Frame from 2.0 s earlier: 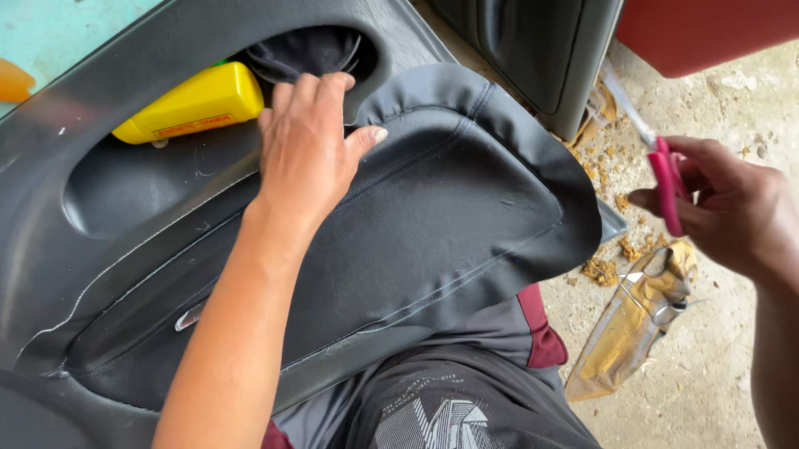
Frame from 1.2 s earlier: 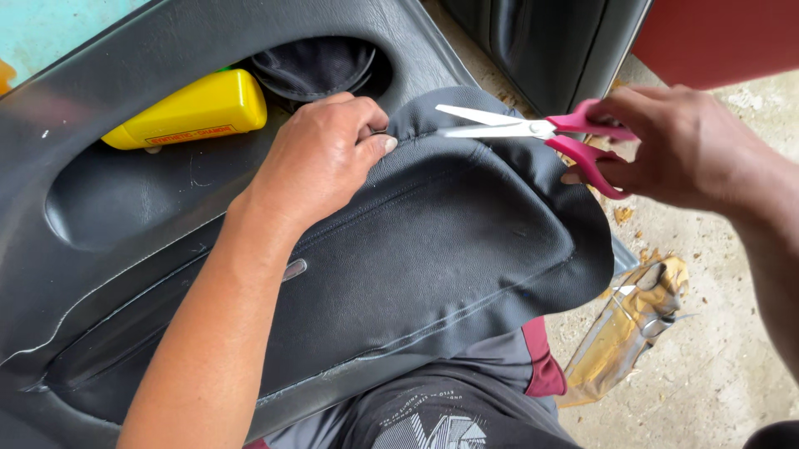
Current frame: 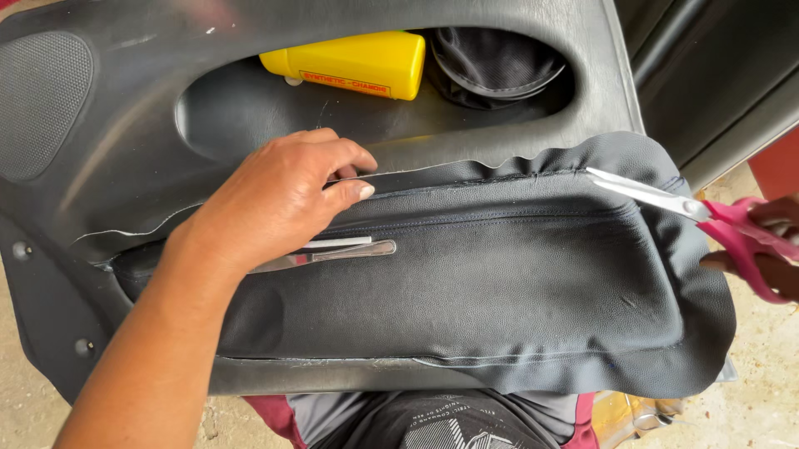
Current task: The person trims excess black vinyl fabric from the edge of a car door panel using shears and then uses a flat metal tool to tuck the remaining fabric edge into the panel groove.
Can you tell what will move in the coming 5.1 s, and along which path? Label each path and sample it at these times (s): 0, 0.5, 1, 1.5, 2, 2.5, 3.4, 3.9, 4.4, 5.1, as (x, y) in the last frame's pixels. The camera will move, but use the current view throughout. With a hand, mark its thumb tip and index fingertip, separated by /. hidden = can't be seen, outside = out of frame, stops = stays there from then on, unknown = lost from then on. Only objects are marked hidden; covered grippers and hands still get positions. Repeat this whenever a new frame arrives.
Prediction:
pink-handled scissors: (702, 212) (650, 242) (626, 259) (710, 204) (714, 199) (704, 191) (693, 147) (686, 150) (667, 146) (643, 154)
black vinyl edge strip: (449, 172) (452, 176) (482, 173) (595, 157) (618, 160) (615, 154) (608, 156) (607, 157) (608, 146) (596, 153)
left hand: (365, 190)/(369, 167) (390, 184)/(382, 178) (427, 188)/(421, 172) (577, 166)/(559, 163) (598, 165)/(585, 167) (600, 153)/(591, 148) (595, 149)/(583, 149) (599, 145)/(581, 148) (632, 130)/(610, 137) (595, 141)/(579, 144)
right hand: (679, 258)/(717, 206) (674, 297)/(699, 238) (676, 299)/(676, 250) (759, 262)/(768, 224) (761, 258)/(781, 203) (760, 245)/(766, 185) (786, 167)/(772, 130) (783, 180)/(778, 123) (753, 166)/(745, 126) (720, 176)/(715, 136)

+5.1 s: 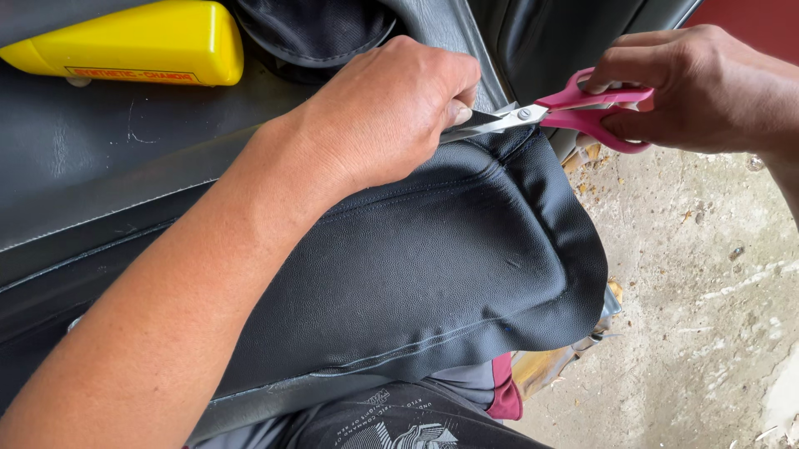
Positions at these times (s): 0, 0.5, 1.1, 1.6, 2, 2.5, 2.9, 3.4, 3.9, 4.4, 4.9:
pink-handled scissors: (534, 114) (531, 115) (532, 104) (527, 105) (524, 102) (518, 103) (518, 103) (511, 104) (509, 105) (499, 101) (486, 103)
black vinyl edge strip: (478, 120) (480, 115) (477, 102) (468, 100) (470, 101) (470, 98) (462, 96) (439, 112) (441, 114) (441, 105) (440, 97)
left hand: (475, 107)/(462, 112) (468, 107)/(455, 109) (463, 95)/(457, 95) (451, 104)/(446, 90) (454, 110)/(446, 90) (449, 107)/(444, 93) (445, 112)/(442, 92) (405, 104)/(401, 95) (414, 105)/(404, 96) (413, 97)/(409, 92) (418, 92)/(407, 88)
right hand: (602, 127)/(594, 88) (597, 129)/(588, 90) (585, 137)/(570, 99) (582, 140)/(566, 104) (580, 138)/(563, 104) (577, 132)/(559, 99) (576, 134)/(557, 103) (571, 130)/(553, 103) (575, 124)/(556, 99) (567, 122)/(561, 88) (544, 123)/(536, 96)

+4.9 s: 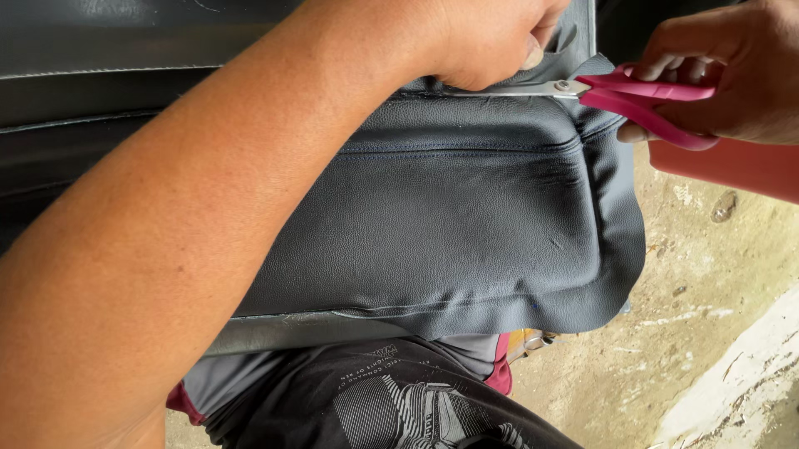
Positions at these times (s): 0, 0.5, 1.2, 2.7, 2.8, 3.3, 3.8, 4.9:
pink-handled scissors: (576, 87) (575, 90) (551, 85) (527, 78) (518, 78) (520, 73) (511, 71) (490, 73)
black vinyl edge strip: (552, 60) (521, 60) (524, 54) (490, 48) (486, 46) (484, 44) (487, 39) (423, 47)
left hand: (533, 48)/(518, 42) (471, 65)/(465, 51) (468, 54)/(464, 52) (417, 64)/(414, 53) (413, 65)/(418, 54) (418, 57)/(426, 44) (426, 50)/(431, 36) (357, 86)/(356, 54)
right hand: (629, 122)/(631, 93) (631, 122)/(635, 91) (616, 126)/(615, 86) (584, 122)/(584, 86) (588, 122)/(588, 86) (578, 118)/(577, 78) (576, 114)/(576, 71) (553, 112)/(554, 76)

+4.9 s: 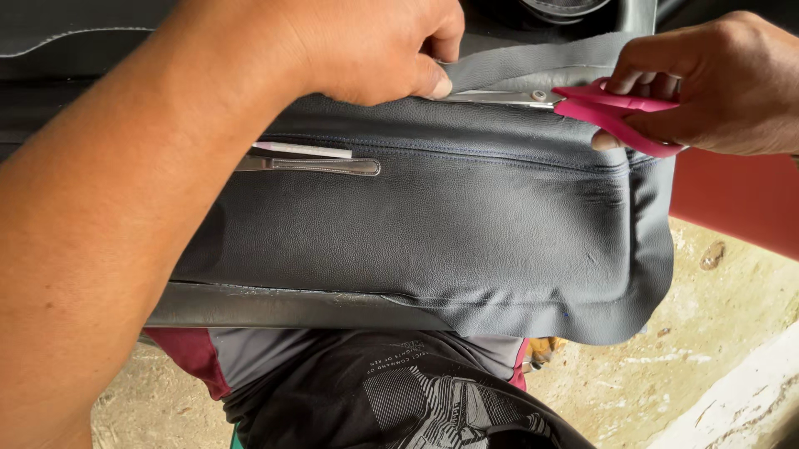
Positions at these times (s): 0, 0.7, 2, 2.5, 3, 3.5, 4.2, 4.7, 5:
pink-handled scissors: (553, 97) (574, 88) (551, 77) (538, 72) (529, 74) (530, 72) (520, 73) (517, 81) (513, 89)
black vinyl edge strip: (512, 62) (542, 49) (544, 42) (544, 38) (487, 33) (490, 22) (490, 24) (430, 50) (421, 60)
left hand: (444, 87)/(444, 59) (480, 53)/(473, 44) (493, 45)/(482, 34) (496, 40)/(488, 28) (422, 47)/(417, 31) (430, 37)/(423, 34) (441, 34)/(430, 27) (336, 66)/(336, 54) (346, 60)/(341, 47)
right hand: (608, 140)/(612, 109) (621, 129)/(626, 100) (598, 136)/(605, 93) (597, 129)/(609, 83) (574, 129)/(587, 86) (576, 127)/(584, 86) (564, 128)/(575, 87) (567, 132)/(574, 90) (564, 136)/(573, 95)

